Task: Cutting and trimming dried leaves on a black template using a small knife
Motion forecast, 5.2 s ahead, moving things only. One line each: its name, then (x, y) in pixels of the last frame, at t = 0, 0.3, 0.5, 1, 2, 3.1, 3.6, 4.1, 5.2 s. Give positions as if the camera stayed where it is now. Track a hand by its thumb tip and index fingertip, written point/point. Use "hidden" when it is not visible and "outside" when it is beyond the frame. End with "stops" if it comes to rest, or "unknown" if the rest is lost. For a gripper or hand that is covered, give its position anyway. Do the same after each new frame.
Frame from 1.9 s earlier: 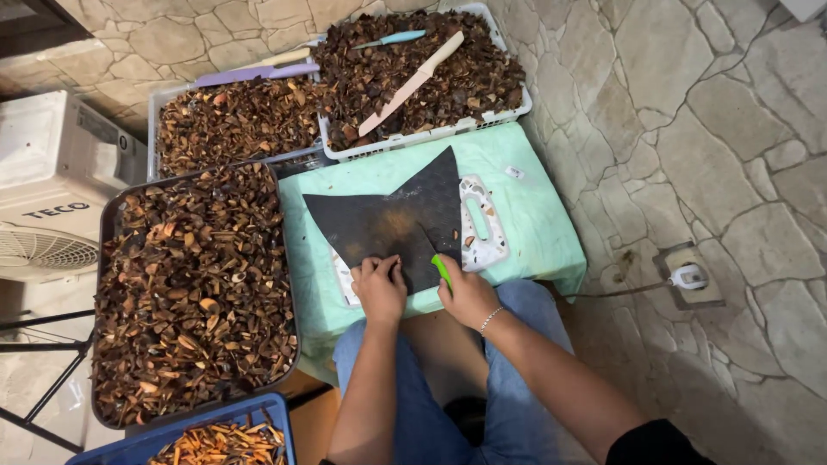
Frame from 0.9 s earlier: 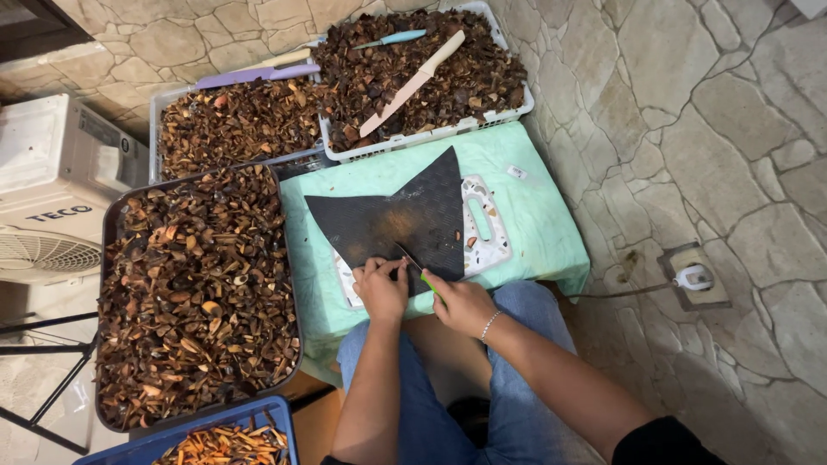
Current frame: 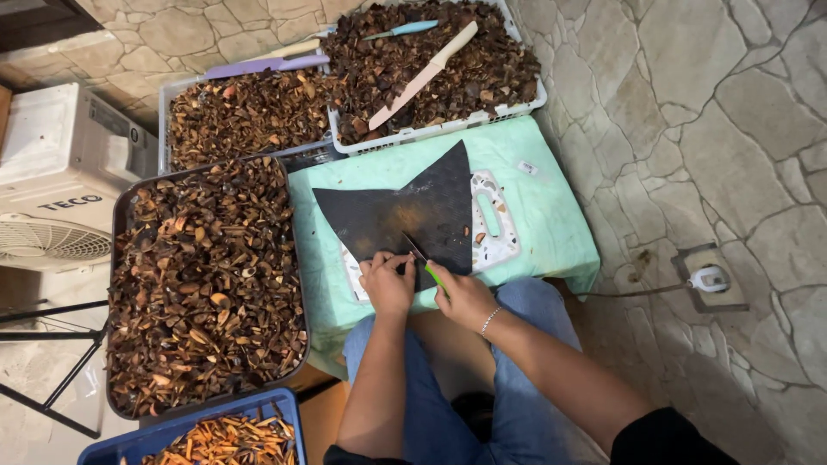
left hand: (411, 264)/(410, 261) (411, 263)/(410, 260) (411, 264)/(411, 260) (411, 264)/(411, 261) (410, 262)/(408, 255) (375, 275)/(377, 273) unknown
right hand: (440, 289)/(428, 264) (440, 290)/(427, 265) (442, 290)/(427, 266) (440, 293)/(426, 269) (451, 281)/(438, 258) (449, 283)/(445, 253) (449, 279)/(447, 250) (451, 278)/(449, 249) (481, 265)/(482, 250)

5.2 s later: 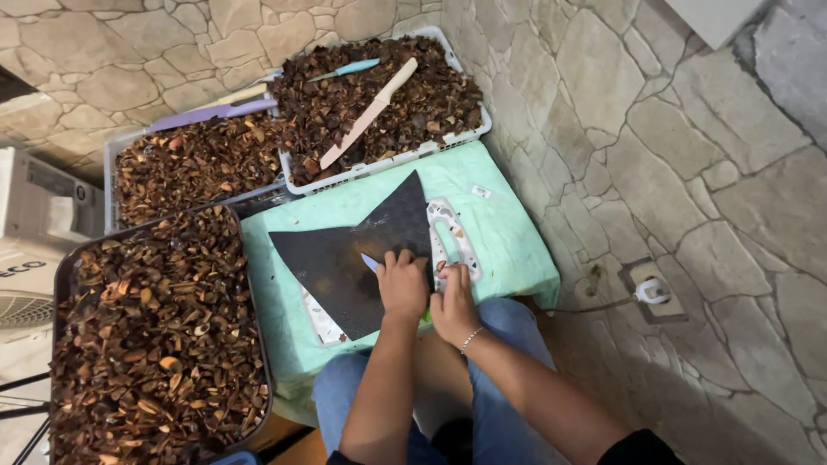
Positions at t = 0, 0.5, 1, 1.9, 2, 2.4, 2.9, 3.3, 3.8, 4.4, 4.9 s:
small green-handled knife: (392, 282) (392, 283) (392, 285) (394, 300) stops
small orange-brown dried leaf piece: (441, 265) hidden hidden (370, 297) (371, 296) (372, 295) (371, 295) (370, 296) (370, 297) (369, 297) (364, 293)
left hand: (424, 269)/(425, 263) (370, 286)/(371, 274) (382, 298)/(380, 291) (375, 297)/(373, 294) (376, 297)/(373, 294) (376, 296)/(372, 294) (374, 298)/(374, 296) (374, 299)/(374, 298) (375, 298)/(373, 298) (374, 300)/(375, 299) (369, 302)/(363, 291)
right hand: (442, 294)/(440, 280) (424, 302)/(422, 283) (409, 310)/(403, 290) (409, 322)/(394, 295) (408, 323)/(393, 296) (408, 323)/(393, 296) (409, 325)/(391, 298) (404, 322)/(387, 296) stops

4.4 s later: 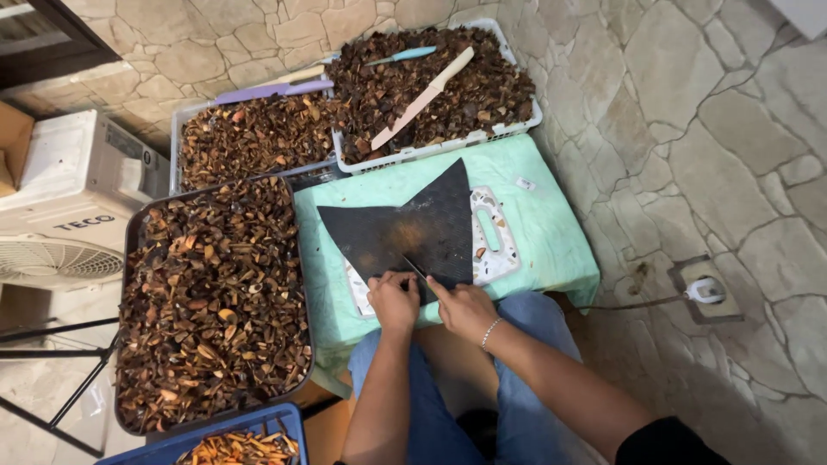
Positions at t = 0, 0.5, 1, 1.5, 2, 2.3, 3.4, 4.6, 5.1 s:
small green-handled knife: (428, 280) (430, 278) (434, 271) (436, 268) (435, 265) (436, 264) (436, 266) (437, 267) (434, 252)
left hand: (414, 280)/(415, 279) (410, 281)/(405, 270) (410, 283)/(402, 263) (414, 283)/(415, 270) (413, 282)/(413, 275) (414, 282)/(409, 279) (395, 283)/(394, 285) unknown
right hand: (442, 303)/(428, 278) (442, 300)/(429, 277) (446, 293)/(435, 271) (447, 290)/(438, 270) (450, 289)/(447, 263) (452, 288)/(449, 260) (453, 288)/(449, 261) (449, 293)/(448, 284) (455, 318)/(462, 316)

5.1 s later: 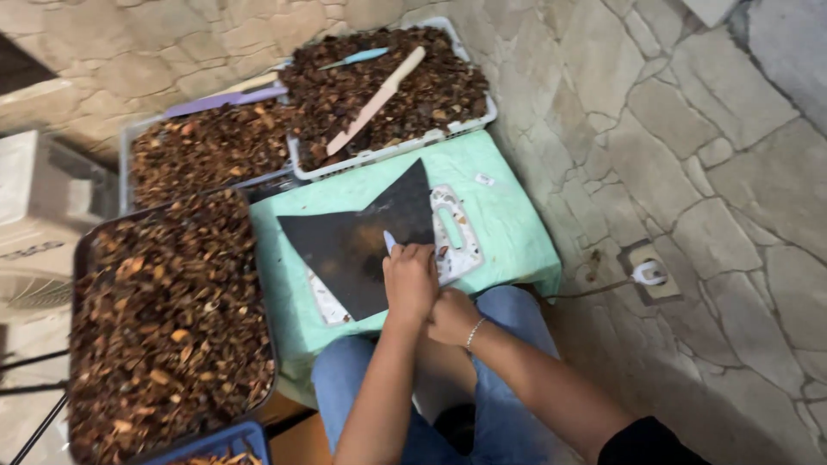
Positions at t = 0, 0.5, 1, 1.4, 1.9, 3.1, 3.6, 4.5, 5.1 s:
small green-handled knife: (397, 254) (393, 260) (401, 268) (400, 268) (406, 273) (392, 272) stops
small brown dried leaf piece: (442, 252) (442, 249) (420, 257) (401, 263) (378, 271) (383, 267) stops
left hand: (435, 257)/(434, 250) (445, 253)/(439, 252) (376, 272)/(378, 269) (374, 286)/(374, 275) (377, 278)/(375, 274) (382, 278)/(383, 272) stops
right hand: (422, 319)/(430, 316) (433, 328)/(432, 322) (415, 298)/(416, 284) (413, 297)/(408, 271) (417, 298)/(408, 270) (409, 293)/(393, 270) (411, 295)/(395, 273) stops

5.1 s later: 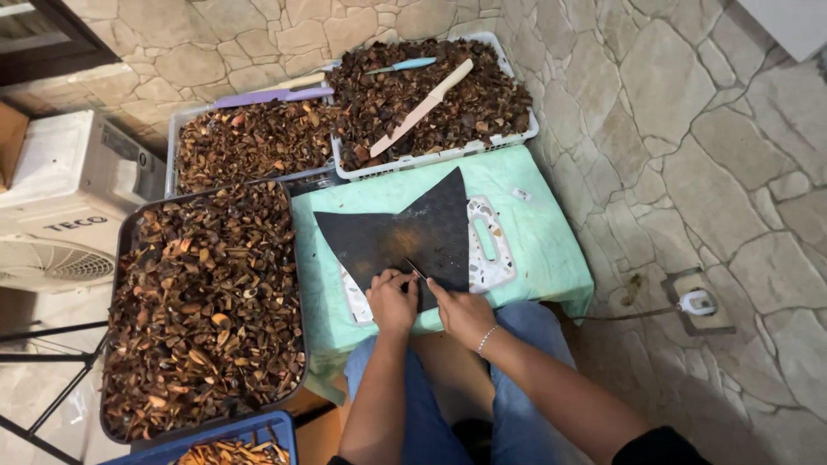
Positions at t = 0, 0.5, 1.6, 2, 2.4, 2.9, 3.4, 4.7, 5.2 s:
small green-handled knife: (425, 280) (423, 283) (431, 281) (439, 274) (439, 275) (439, 274) (439, 278) (458, 277) (481, 255)
left hand: (414, 281)/(415, 279) (412, 289)/(411, 273) (403, 288)/(394, 271) (411, 288)/(412, 279) (411, 284)/(409, 282) (409, 282)/(407, 282) (407, 287)/(405, 288) unknown
right hand: (442, 304)/(428, 282) (440, 305)/(424, 285) (444, 300)/(436, 282) (448, 294)/(442, 272) (448, 295)/(445, 272) (448, 295)/(444, 274) (446, 298)/(446, 280) (465, 299)/(465, 276) (477, 276)/(482, 258)

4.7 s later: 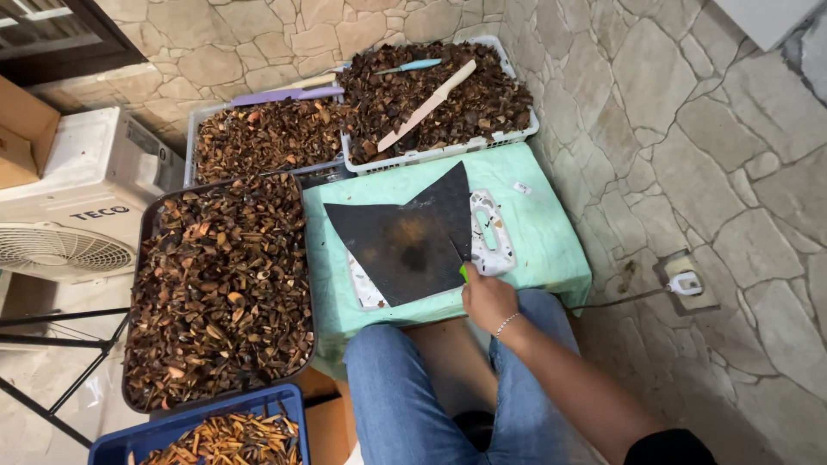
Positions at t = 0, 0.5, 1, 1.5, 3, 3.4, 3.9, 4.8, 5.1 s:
small green-handled knife: (463, 266) (485, 245) (491, 235) (484, 238) (482, 238) (484, 239) (491, 238) (439, 265) (438, 268)
orange dried leaf piece: hidden hidden hidden hidden hidden (283, 263) (410, 262) (413, 261) (420, 262)
right hand: (469, 287)/(470, 266) (481, 266)/(486, 249) (488, 252)/(494, 241) (483, 253)/(490, 229) (485, 252)/(491, 229) (480, 254)/(490, 240) (490, 255)/(496, 248) (452, 290)/(440, 265) (452, 292)/(440, 267)

